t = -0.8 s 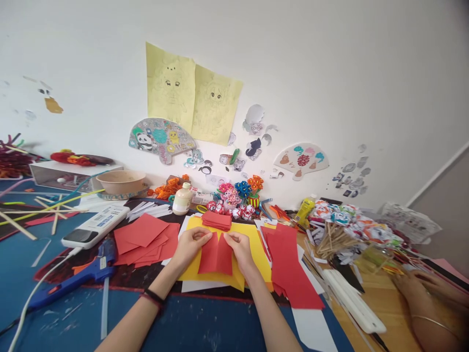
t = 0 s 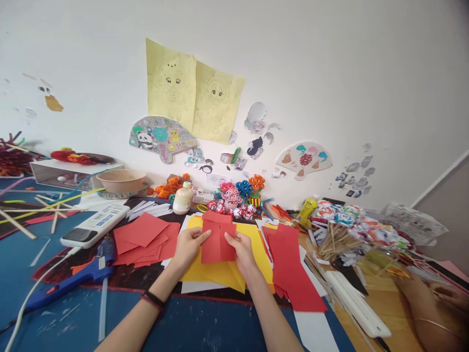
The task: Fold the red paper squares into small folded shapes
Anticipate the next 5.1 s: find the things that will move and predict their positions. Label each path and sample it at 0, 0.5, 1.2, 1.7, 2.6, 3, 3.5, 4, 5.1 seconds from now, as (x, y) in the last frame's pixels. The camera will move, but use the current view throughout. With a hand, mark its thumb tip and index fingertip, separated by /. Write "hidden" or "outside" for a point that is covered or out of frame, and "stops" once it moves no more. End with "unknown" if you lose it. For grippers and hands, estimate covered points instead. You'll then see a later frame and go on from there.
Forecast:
red paper square: (218, 242) (218, 241) (219, 240) (217, 237) (217, 230) (215, 227) (212, 232) (212, 225) (212, 238)
left hand: (211, 231)/(211, 238) (212, 230)/(207, 239) (210, 229)/(209, 232) (213, 231)/(215, 225) (212, 232)/(211, 226) (210, 226)/(210, 228) (210, 230)/(207, 234) (211, 227)/(210, 232) (202, 237)/(199, 239)
right hand: (227, 234)/(224, 229) (227, 233)/(224, 230) (230, 231)/(226, 227) (225, 237)/(221, 231) (225, 233)/(225, 240) (229, 231)/(230, 243) (219, 238)/(220, 253) (221, 237)/(218, 240) (224, 243)/(228, 253)

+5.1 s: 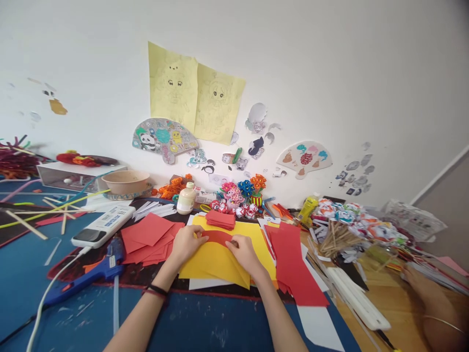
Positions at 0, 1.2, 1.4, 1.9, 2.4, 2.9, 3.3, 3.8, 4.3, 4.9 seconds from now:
red paper square: (218, 237) (227, 217) stops
red paper square: (150, 229) (194, 216) (227, 230) (225, 229) (225, 237) (223, 232) (212, 241) (220, 237) (220, 235) (219, 242)
left hand: (207, 236)/(204, 238) (192, 224)/(197, 220) (223, 241)/(229, 241) (219, 238)/(217, 230) (223, 257)/(223, 248) (222, 233)/(214, 208) (221, 233)/(211, 212) (218, 228)/(218, 232) (221, 228)/(219, 227) (223, 229)/(220, 235)
right hand: (229, 242)/(233, 251) (231, 226)/(223, 232) (240, 222)/(227, 220) (233, 236)/(230, 222) (230, 240)/(226, 225) (227, 237)/(224, 230) (221, 247)/(217, 238) (220, 241)/(215, 237) (226, 233)/(227, 225) (229, 230)/(226, 232)

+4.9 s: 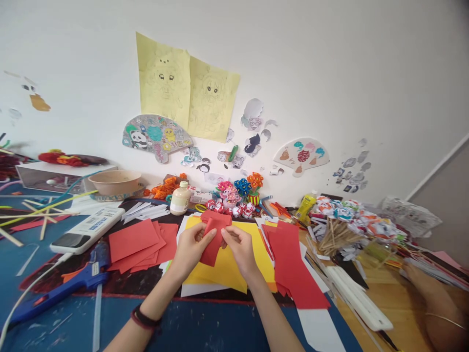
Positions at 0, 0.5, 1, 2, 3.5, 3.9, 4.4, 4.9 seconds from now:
red paper square: (212, 244) (213, 244) (212, 244) (213, 251) (220, 238) (225, 234) (221, 244) (217, 259)
left hand: (217, 230)/(214, 236) (217, 231)/(211, 240) (217, 232)/(211, 240) (210, 226)/(203, 240) (216, 232)/(210, 247) (217, 235)/(214, 248) (213, 238)/(209, 249) (217, 241)/(215, 249)
right hand: (223, 231)/(221, 233) (226, 231)/(224, 232) (226, 231)/(222, 236) (224, 234)/(221, 241) (234, 227)/(230, 229) (238, 224)/(235, 228) (229, 230)/(227, 230) (221, 236)/(222, 241)

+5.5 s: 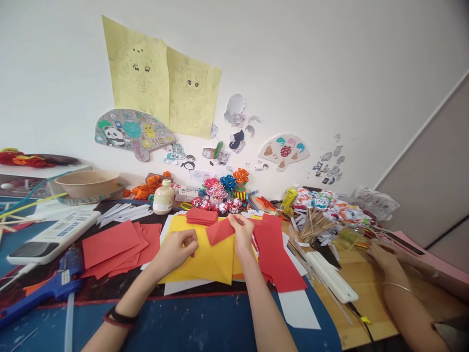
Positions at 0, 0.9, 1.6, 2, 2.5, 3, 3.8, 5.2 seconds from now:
red paper square: (221, 231) (203, 255) (192, 237) (197, 230) (204, 224) (204, 234) (201, 242) (185, 239)
left hand: (194, 242)/(194, 248) (198, 231)/(196, 243) (180, 222)/(182, 232) (195, 230)/(192, 215) (192, 233)/(189, 212) (205, 243)/(210, 223) (200, 234)/(203, 236) (175, 219)/(178, 225)
right hand: (230, 216)/(229, 219) (202, 237)/(202, 245) (191, 248)/(198, 221) (194, 240)/(200, 222) (212, 225)/(209, 221) (209, 228)/(206, 231) (205, 231)/(207, 227) (203, 238)/(203, 244)

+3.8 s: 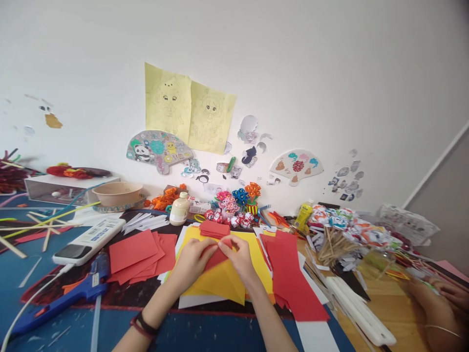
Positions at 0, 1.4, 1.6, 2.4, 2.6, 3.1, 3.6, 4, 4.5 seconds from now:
red paper square: (216, 255) (201, 251) (188, 231) (217, 252) (209, 265) (213, 275) (210, 280) (212, 273) (215, 256)
left hand: (215, 246)/(217, 249) (193, 230)/(194, 236) (176, 224)/(181, 228) (212, 242)/(211, 236) (214, 242)/(215, 244) (216, 245)/(215, 252) (215, 248)/(215, 252) (215, 243)/(217, 246) (209, 244)/(208, 249)
right hand: (220, 244)/(222, 240) (218, 251)/(217, 257) (220, 247)/(218, 248) (229, 239)/(222, 239) (220, 246)/(217, 247) (220, 249)/(218, 251) (218, 251)/(217, 256) (220, 245)/(216, 249) (222, 246)/(221, 253)

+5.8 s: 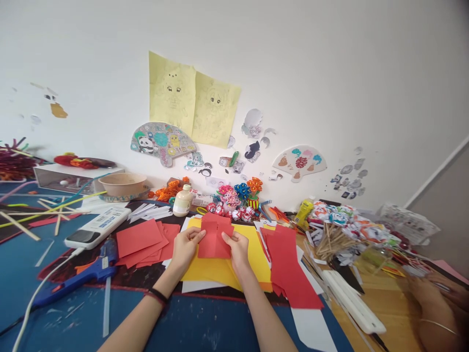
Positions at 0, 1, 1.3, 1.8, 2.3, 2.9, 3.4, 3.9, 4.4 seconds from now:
red paper square: (215, 240) (217, 234) (217, 230) (213, 233) (215, 234) (212, 219) (215, 220) stops
red paper square: (139, 239) (139, 239) (139, 239) (139, 239) (139, 239) (139, 239) (132, 237) (160, 238) (163, 239)
left hand: (206, 231)/(207, 234) (209, 231)/(209, 233) (205, 229)/(203, 234) (209, 231)/(208, 232) (209, 232)/(211, 233) (211, 225)/(209, 232) (173, 224)/(176, 223) (159, 235)/(160, 235) (164, 235)/(166, 239)
right hand: (224, 233)/(223, 230) (221, 236)/(221, 229) (224, 234)/(224, 231) (219, 234)/(214, 243) (222, 238)/(219, 245) (220, 228)/(219, 233) (225, 219)/(227, 226) (224, 226)/(225, 229) (220, 235)/(218, 240)

